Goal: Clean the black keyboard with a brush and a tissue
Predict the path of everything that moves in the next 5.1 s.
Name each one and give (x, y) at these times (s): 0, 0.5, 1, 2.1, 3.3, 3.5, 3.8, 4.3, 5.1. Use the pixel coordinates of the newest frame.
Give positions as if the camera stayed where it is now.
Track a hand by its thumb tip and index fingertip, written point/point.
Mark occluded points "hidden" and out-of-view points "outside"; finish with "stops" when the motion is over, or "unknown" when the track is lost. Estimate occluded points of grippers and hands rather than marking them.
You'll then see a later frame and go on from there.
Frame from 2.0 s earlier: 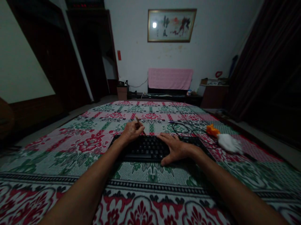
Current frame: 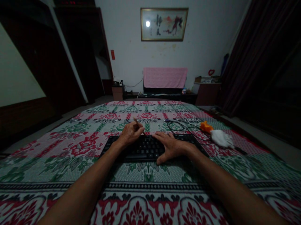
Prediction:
black keyboard: (153, 148) (153, 148) (153, 148) (145, 147) stops

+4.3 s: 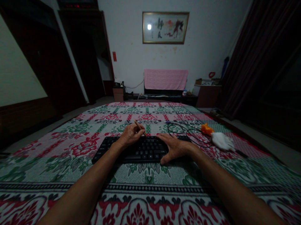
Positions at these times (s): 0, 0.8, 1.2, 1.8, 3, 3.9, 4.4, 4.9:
black keyboard: (146, 149) (146, 149) (146, 149) (146, 149) (146, 149) (140, 149) stops

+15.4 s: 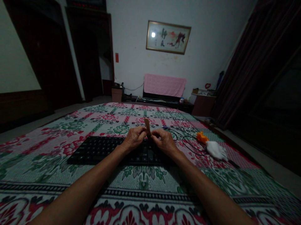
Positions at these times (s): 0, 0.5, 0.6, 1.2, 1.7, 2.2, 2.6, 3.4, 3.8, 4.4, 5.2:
small wooden-handled brush: (148, 129) (158, 125) (158, 126) (159, 131) (157, 133) (158, 132) (157, 131) (154, 132) (156, 130) (161, 129) (162, 130)
left hand: (147, 131)/(150, 132) (142, 135)/(143, 137) (141, 137)/(142, 139) (141, 138)/(142, 142) (140, 139)/(142, 142) (145, 143)/(144, 141) stops
right hand: (152, 137)/(150, 135) (156, 130)/(155, 128) (155, 131)/(155, 128) (155, 136)/(153, 134) (154, 136)/(151, 134) (154, 134)/(152, 131) (153, 133)/(152, 130) (150, 135)/(148, 132) (152, 133)/(150, 130) (157, 131)/(155, 130) (158, 130)/(156, 129)

